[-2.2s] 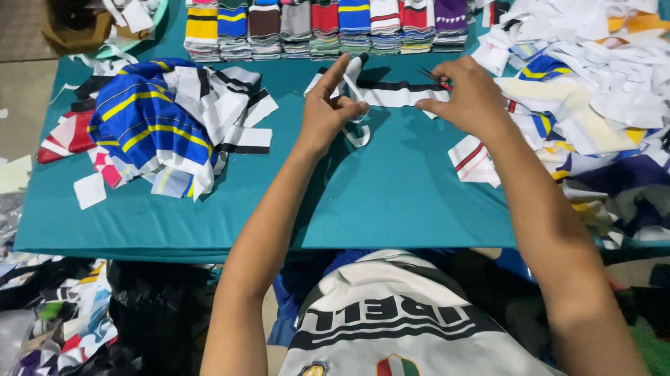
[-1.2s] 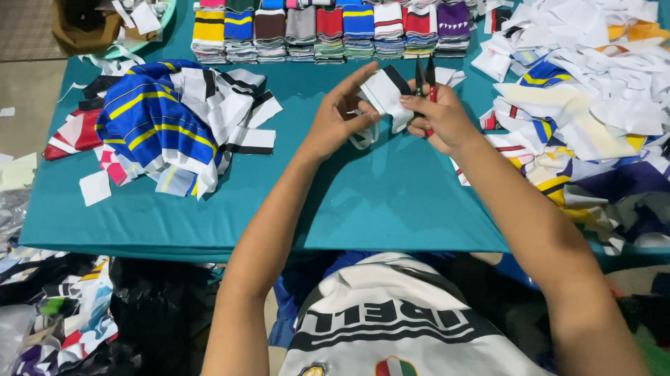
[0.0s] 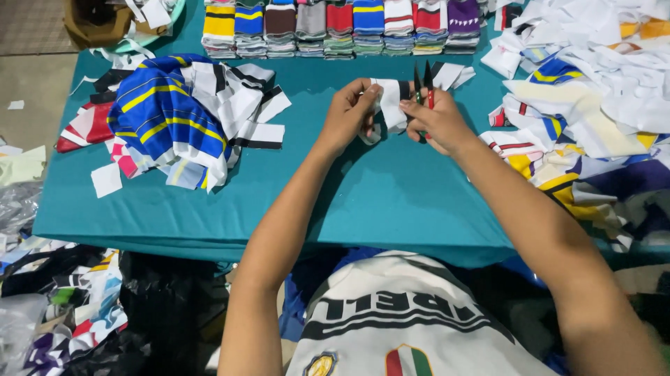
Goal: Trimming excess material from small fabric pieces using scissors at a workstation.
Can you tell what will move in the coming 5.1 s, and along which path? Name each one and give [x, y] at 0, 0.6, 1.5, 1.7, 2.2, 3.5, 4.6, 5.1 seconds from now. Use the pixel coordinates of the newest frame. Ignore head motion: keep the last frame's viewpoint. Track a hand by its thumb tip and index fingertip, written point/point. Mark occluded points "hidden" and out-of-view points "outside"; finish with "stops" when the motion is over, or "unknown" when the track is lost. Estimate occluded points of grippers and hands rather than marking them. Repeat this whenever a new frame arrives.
white fabric strip with black edge: [392, 102] [394, 100] [398, 99] [397, 94] [403, 103] [406, 105] [389, 88] [389, 83]
red-handled thread snips: [424, 92] [423, 90] [427, 91] [433, 87] [434, 86] [437, 84] [398, 111] [398, 109]
left hand: [375, 87]/[383, 97] [381, 89]/[381, 83] [384, 86]/[384, 63] [373, 79]/[370, 50] [395, 110]/[394, 65] [401, 113]/[403, 77] [393, 108]/[390, 64] [394, 105]/[385, 61]
right hand: [396, 102]/[402, 102] [395, 104]/[397, 108] [391, 102]/[395, 82] [396, 105]/[404, 89] [404, 89]/[403, 83] [409, 86]/[410, 81] [399, 101]/[397, 124] [398, 102]/[397, 123]

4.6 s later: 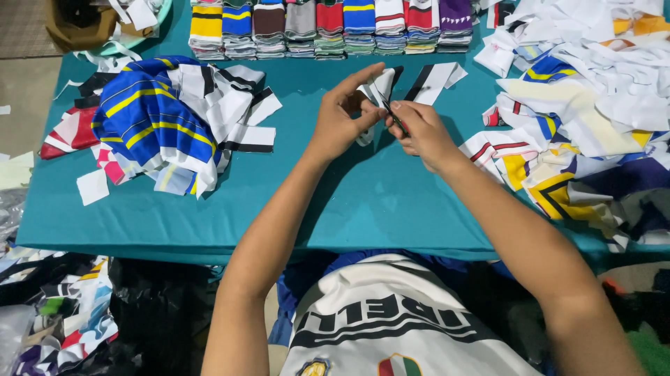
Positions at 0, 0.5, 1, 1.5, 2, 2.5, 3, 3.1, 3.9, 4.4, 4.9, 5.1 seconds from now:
white fabric strip with black edge: [381, 90] [381, 85] [385, 84] [386, 86] [389, 86] [394, 87] [391, 84] [388, 81] [397, 87] [397, 88] [390, 89] [402, 101]
red-handled thread snips: [392, 113] [391, 111] [393, 109] [393, 107] [395, 109] [399, 109] [399, 111] [399, 110] [402, 109] [402, 111] [429, 73] [435, 77]
left hand: [386, 110]/[382, 66] [386, 107]/[377, 63] [392, 114]/[382, 64] [395, 116]/[385, 65] [396, 117]/[387, 64] [399, 120]/[391, 66] [399, 119]/[389, 63] [396, 116]/[383, 60] [402, 125]/[393, 65] [402, 126]/[394, 66] [393, 117]/[375, 52] [403, 142]/[401, 70]
right hand: [392, 102]/[390, 126] [390, 103]/[390, 125] [393, 101]/[391, 118] [395, 101]/[394, 118] [396, 99]/[393, 116] [398, 97]/[397, 117] [397, 98]/[394, 116] [398, 98]/[394, 116] [401, 96]/[400, 116] [401, 95]/[404, 118] [427, 74]/[414, 86] [417, 82]/[416, 79]

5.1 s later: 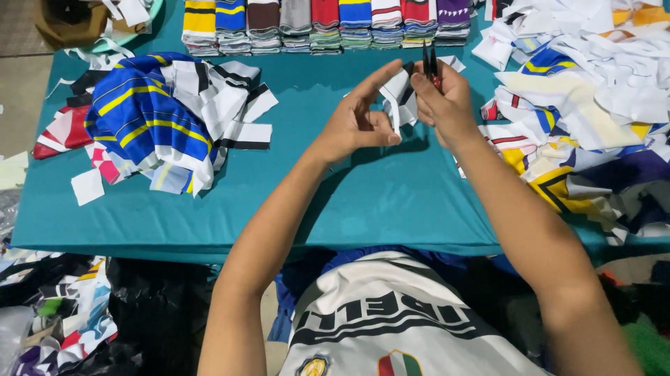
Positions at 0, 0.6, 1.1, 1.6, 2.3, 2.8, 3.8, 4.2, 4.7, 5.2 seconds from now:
white fabric strip with black edge: [399, 96] [392, 108] [403, 96] [397, 119] [401, 115] [390, 106] [373, 91] [370, 85] [376, 82] [376, 81]
red-handled thread snips: [431, 71] [418, 99] [425, 86] [416, 90] [423, 82] [415, 64] [385, 97] [383, 99] [386, 108] [388, 107]
left hand: [400, 138]/[397, 64] [358, 75]/[360, 59] [390, 98]/[382, 97] [385, 105]/[393, 84] [387, 106]/[394, 88] [367, 89]/[374, 68] [362, 83]/[365, 65] [366, 87]/[359, 46] [379, 101]/[374, 51] [382, 98]/[375, 53]
right hand: [413, 76]/[412, 73] [402, 124]/[388, 101] [398, 104]/[397, 85] [392, 111]/[389, 102] [394, 100]/[396, 92] [420, 68]/[403, 74] [397, 95]/[382, 114] [393, 100]/[376, 111] [390, 101]/[390, 123] [391, 99]/[381, 112]

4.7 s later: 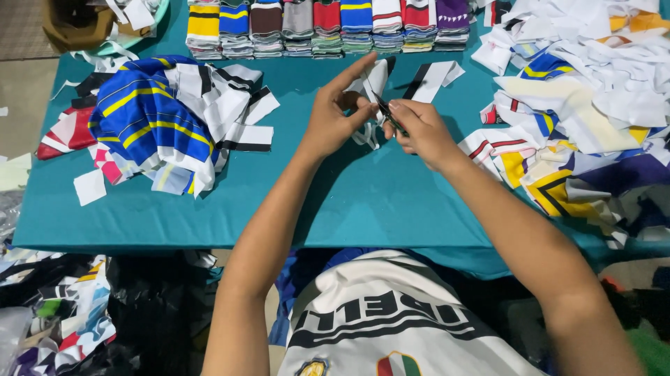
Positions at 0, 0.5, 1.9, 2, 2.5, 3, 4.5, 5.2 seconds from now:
white fabric strip with black edge: [377, 86] [377, 85] [378, 77] [379, 77] [381, 79] [380, 80] [388, 82] [392, 84]
left hand: [379, 104]/[375, 55] [382, 101]/[376, 57] [385, 107]/[368, 49] [386, 108]/[369, 49] [388, 109]/[371, 51] [388, 110]/[370, 52] [398, 121]/[383, 56] [399, 125]/[390, 61]
right hand: [390, 105]/[390, 126] [391, 102]/[382, 115] [394, 99]/[392, 122] [393, 99]/[393, 120] [394, 99]/[391, 121] [393, 101]/[381, 107] [397, 95]/[380, 105] [398, 94]/[385, 107]

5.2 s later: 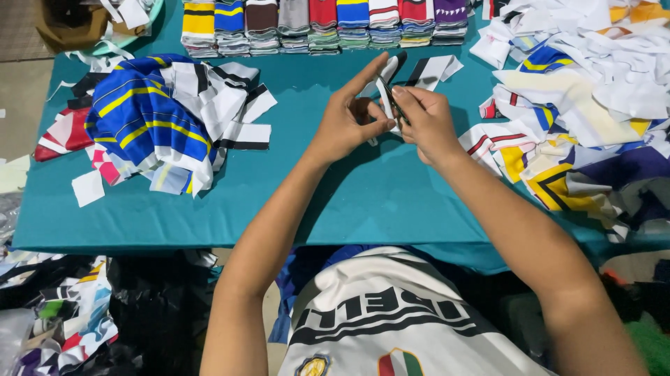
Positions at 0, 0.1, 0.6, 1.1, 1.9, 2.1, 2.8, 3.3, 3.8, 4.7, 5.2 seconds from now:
white fabric strip with black edge: [388, 80] [389, 79] [381, 90] [389, 95] [395, 83] [392, 98] [378, 109] [388, 105] [386, 112] [379, 110] [387, 103]
red-handled thread snips: [395, 107] [393, 104] [402, 85] [416, 81] [428, 86] [424, 89] [414, 88] [425, 78] [424, 83] [405, 96] [411, 86]
left hand: [396, 122]/[385, 57] [396, 122]/[386, 57] [388, 110]/[366, 44] [385, 109]/[381, 59] [375, 88]/[372, 121] [371, 85]/[377, 117] [371, 90]/[360, 53] [378, 104]/[375, 73] [381, 114]/[386, 84] [376, 110]/[380, 79] [370, 103]/[377, 82]
right hand: [395, 90]/[382, 103] [395, 91]/[384, 105] [408, 79]/[392, 89] [395, 100]/[402, 91] [401, 104]/[420, 100] [397, 107]/[413, 104] [391, 105]/[389, 97] [398, 92]/[396, 85] [394, 92]/[398, 91] [383, 103]/[389, 106] [377, 95]/[389, 94]

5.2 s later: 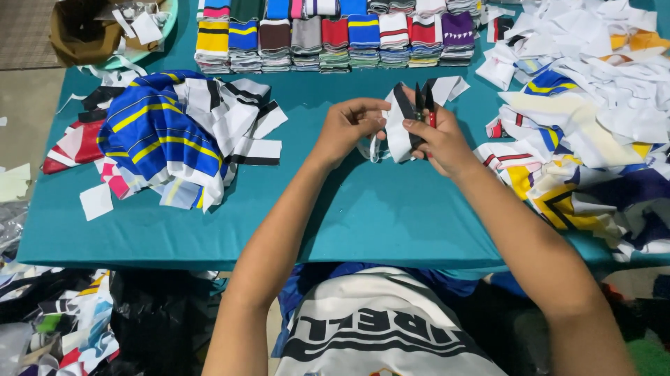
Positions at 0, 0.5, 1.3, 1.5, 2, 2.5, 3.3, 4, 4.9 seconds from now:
white fabric strip with black edge: [400, 123] [402, 126] [397, 128] [397, 126] [398, 121] [400, 118] [381, 106] [376, 98] [379, 96]
red-handled thread snips: [426, 109] [431, 109] [426, 109] [427, 107] [442, 97] [446, 95] [403, 112] [403, 103] [390, 118]
left hand: [382, 122]/[389, 102] [388, 113]/[395, 106] [382, 111]/[388, 93] [382, 116]/[393, 91] [382, 109]/[386, 89] [380, 107]/[387, 83] [372, 107]/[374, 65] [364, 85]/[362, 39] [379, 104]/[378, 55]
right hand: [393, 116]/[404, 116] [403, 120]/[399, 97] [400, 119]/[399, 108] [396, 121]/[394, 110] [409, 109]/[405, 93] [413, 107]/[410, 93] [405, 115]/[385, 116] [409, 77]/[383, 102] [396, 99]/[392, 135]

